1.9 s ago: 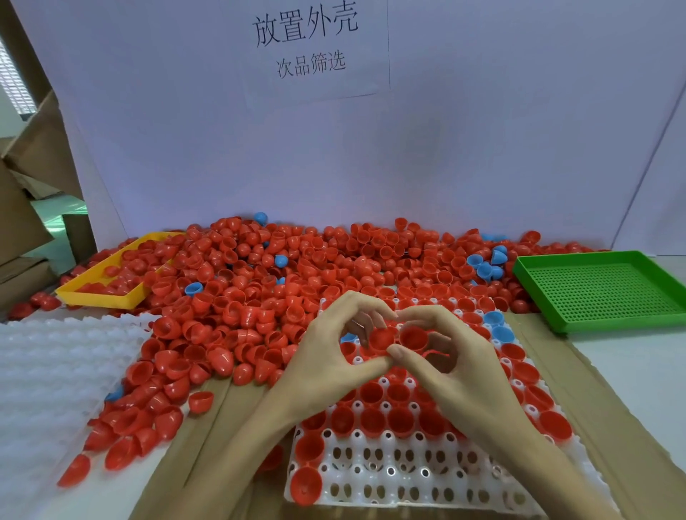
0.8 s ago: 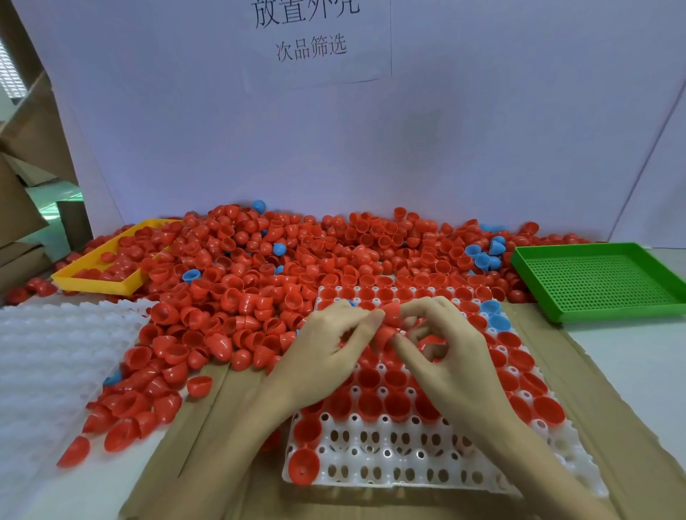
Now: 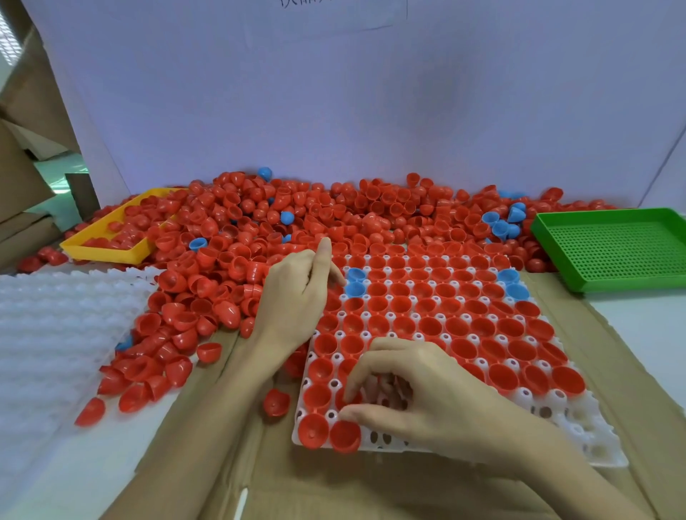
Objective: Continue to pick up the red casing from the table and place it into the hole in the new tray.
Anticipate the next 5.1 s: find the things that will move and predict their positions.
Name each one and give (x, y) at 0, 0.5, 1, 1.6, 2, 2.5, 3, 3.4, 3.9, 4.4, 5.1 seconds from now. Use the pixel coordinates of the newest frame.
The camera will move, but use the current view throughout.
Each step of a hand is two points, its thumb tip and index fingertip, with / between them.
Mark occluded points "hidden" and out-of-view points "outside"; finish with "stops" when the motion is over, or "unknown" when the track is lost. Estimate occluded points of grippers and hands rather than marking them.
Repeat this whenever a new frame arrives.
red plastic casing: hidden hidden hidden hidden hidden (308, 233) (406, 278) (404, 275) (404, 275) (404, 293) (379, 402)
left hand: (325, 241)/(343, 282) (291, 264)/(287, 230) (294, 265)/(305, 240) (286, 241)/(295, 239) (303, 260)/(308, 249) (324, 225)/(320, 220) (413, 288)/(411, 260) (401, 271)/(396, 288) (408, 279)/(402, 269) (414, 313)/(397, 293) (346, 251)/(359, 279)
right hand: (343, 413)/(347, 400) (374, 337)/(369, 357) (392, 319)/(385, 338) (396, 316)/(389, 334) (401, 314)/(393, 333) (415, 299)/(406, 294) (421, 293)/(425, 263) (436, 279)/(426, 253) (424, 290)/(425, 263) (409, 302)/(418, 278) (379, 401)/(383, 392)

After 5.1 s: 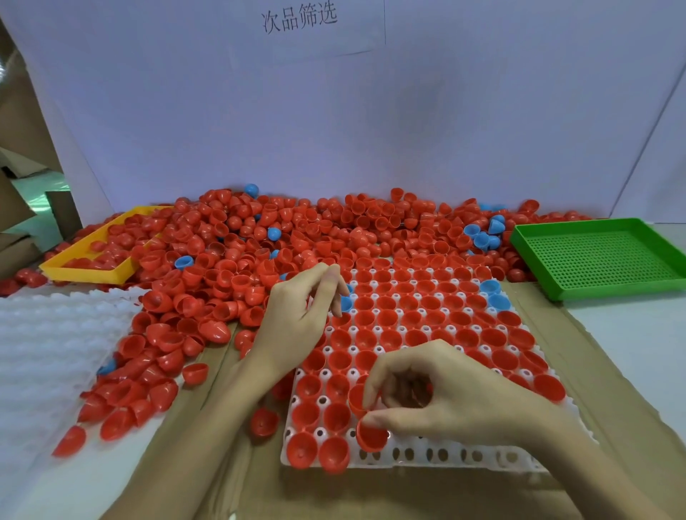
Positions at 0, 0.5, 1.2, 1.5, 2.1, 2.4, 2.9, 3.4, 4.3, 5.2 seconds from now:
red plastic casing: (367, 418) (370, 434) stops
red plastic casing: hidden hidden hidden hidden (290, 244) (302, 249) (389, 299) (401, 297) (398, 325) (403, 433)
left hand: (331, 267)/(345, 294) (321, 275)/(322, 278) (298, 244)/(315, 224) (297, 251)/(314, 238) (307, 248)/(290, 232) (325, 264)/(300, 232) (393, 304)/(394, 283) (395, 308)/(384, 269) (387, 305)/(394, 283) (314, 293)/(311, 298)
right hand: (366, 417)/(370, 408) (367, 375)/(375, 393) (400, 322)/(403, 354) (406, 314)/(407, 346) (407, 314)/(412, 348) (414, 309)/(415, 341) (410, 308)/(410, 268) (406, 320)/(405, 282) (410, 326)/(401, 317) (404, 417)/(402, 402)

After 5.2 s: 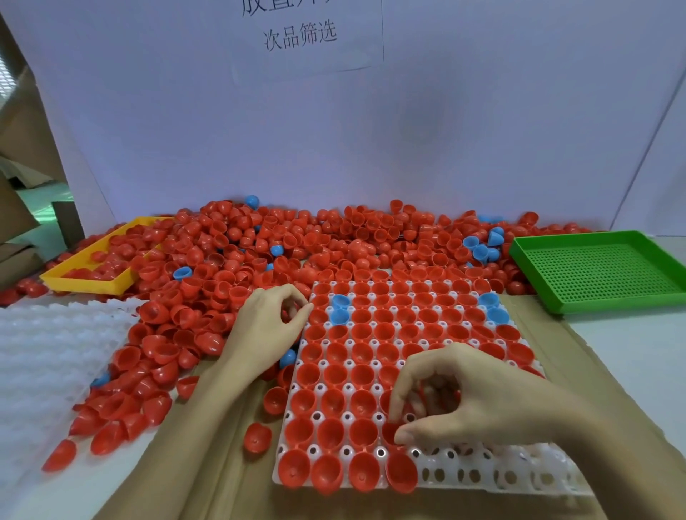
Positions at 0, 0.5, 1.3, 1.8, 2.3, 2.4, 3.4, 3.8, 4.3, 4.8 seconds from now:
red plastic casing: hidden hidden (318, 265) (392, 319) (392, 324) (395, 329) (414, 351) (427, 431) (427, 445) (430, 452)
left hand: (311, 305)/(308, 310) (280, 273)/(284, 267) (331, 281)/(319, 261) (389, 332)/(380, 300) (375, 310)/(377, 339) (374, 310)/(376, 341) (368, 307)/(385, 327) (358, 308)/(367, 333) (348, 309)/(353, 330) (351, 314)/(355, 336)
right hand: (398, 434)/(396, 419) (392, 375)/(398, 390) (407, 334)/(397, 324) (406, 339)/(403, 309) (407, 327)/(395, 303) (395, 338)/(391, 309) (419, 359)/(420, 348) (429, 427)/(436, 419) (423, 419)/(438, 425) (413, 433)/(409, 412)

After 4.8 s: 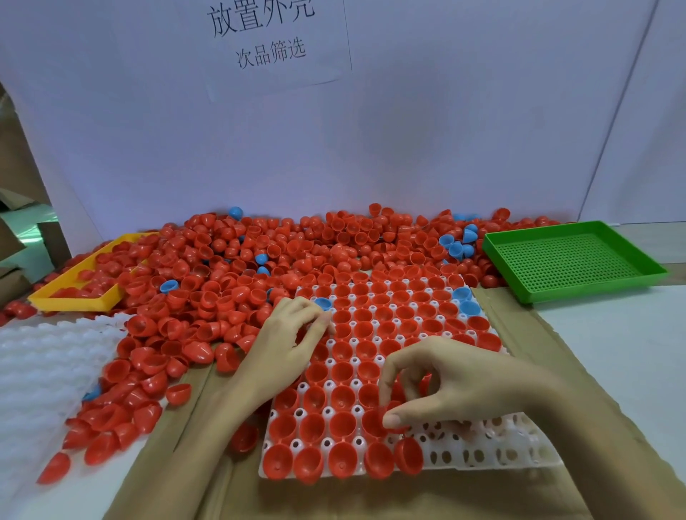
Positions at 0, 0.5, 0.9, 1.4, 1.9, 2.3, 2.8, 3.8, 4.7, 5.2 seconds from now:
red plastic casing: hidden hidden hidden hidden (323, 255) (375, 314) (374, 307) (366, 304) (403, 314) (433, 406)
left hand: (329, 315)/(335, 336) (329, 316)/(333, 336) (311, 252)/(315, 254) (319, 259)/(312, 253) (335, 256)/(333, 239) (387, 323)/(386, 289) (375, 319)/(373, 291) (350, 286)/(377, 310) (332, 298)/(341, 320) (330, 300)/(339, 324)
right hand: (383, 420)/(382, 402) (383, 406)/(393, 397) (381, 370)/(396, 377) (380, 366)/(392, 376) (384, 345)/(392, 362) (392, 335)/(391, 286) (395, 319)/(393, 294) (380, 315)/(385, 281) (408, 312)/(394, 307) (432, 401)/(429, 397)

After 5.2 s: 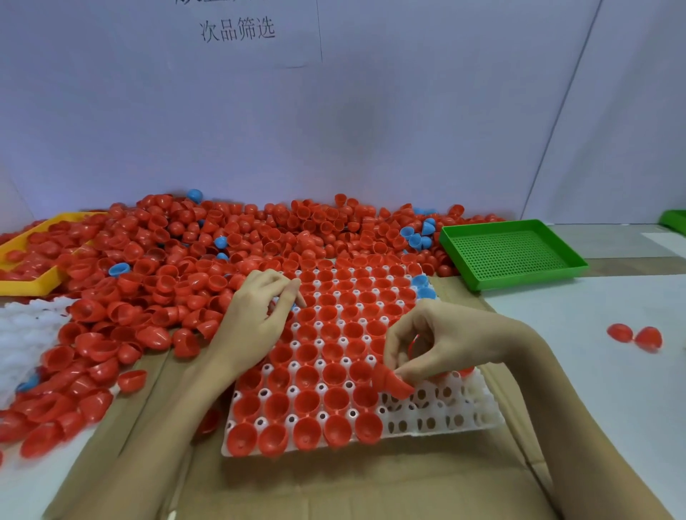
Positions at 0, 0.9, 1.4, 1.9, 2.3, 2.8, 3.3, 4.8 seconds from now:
red plastic casing: hidden hidden hidden hidden hidden (345, 256) (355, 287) (341, 295)
white tray with holes: (349, 345) (351, 347) (345, 330) stops
left hand: (297, 283)/(304, 307) (310, 306)/(301, 278) (301, 292)/(293, 269) (313, 223)/(310, 223) (295, 233)/(308, 234) (349, 268)/(343, 247) (353, 300)/(347, 274) (331, 260)/(349, 314)
right hand: (391, 375)/(389, 372) (417, 279)/(422, 257) (404, 273)/(408, 280) (409, 259)/(410, 247) (413, 257)/(411, 244) (389, 269)/(387, 238) (368, 299)/(364, 272) (360, 300)/(349, 278)

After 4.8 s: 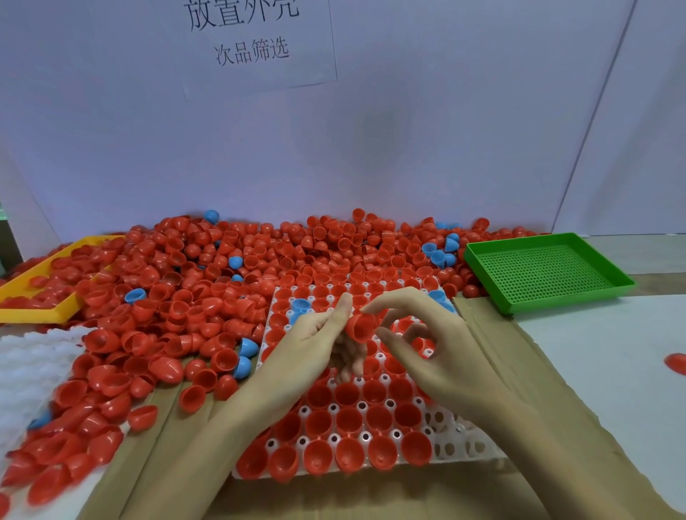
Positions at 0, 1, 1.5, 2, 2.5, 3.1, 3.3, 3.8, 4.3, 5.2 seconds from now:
red plastic casing: (361, 328) (423, 396) (442, 397) (423, 408) (441, 390) (450, 423) (444, 430) stops
red plastic casing: hidden hidden hidden hidden hidden hidden hidden hidden (221, 308) (356, 332)
left hand: (349, 290)/(370, 349) (357, 307)/(372, 357) (357, 310)/(371, 357) (346, 302)/(362, 349) (347, 302)/(362, 350) (349, 305)/(365, 350) (347, 302)/(359, 348) (225, 293)/(228, 280) (238, 302)/(230, 297) (362, 318)/(354, 307)
right hand: (381, 332)/(369, 310) (426, 401)/(418, 381) (433, 391)/(427, 374) (422, 388)/(417, 376) (434, 370)/(442, 372) (437, 387)/(462, 388) (436, 398)/(439, 385) (423, 348)/(433, 361) (421, 343)/(428, 360) (366, 365)/(371, 323)

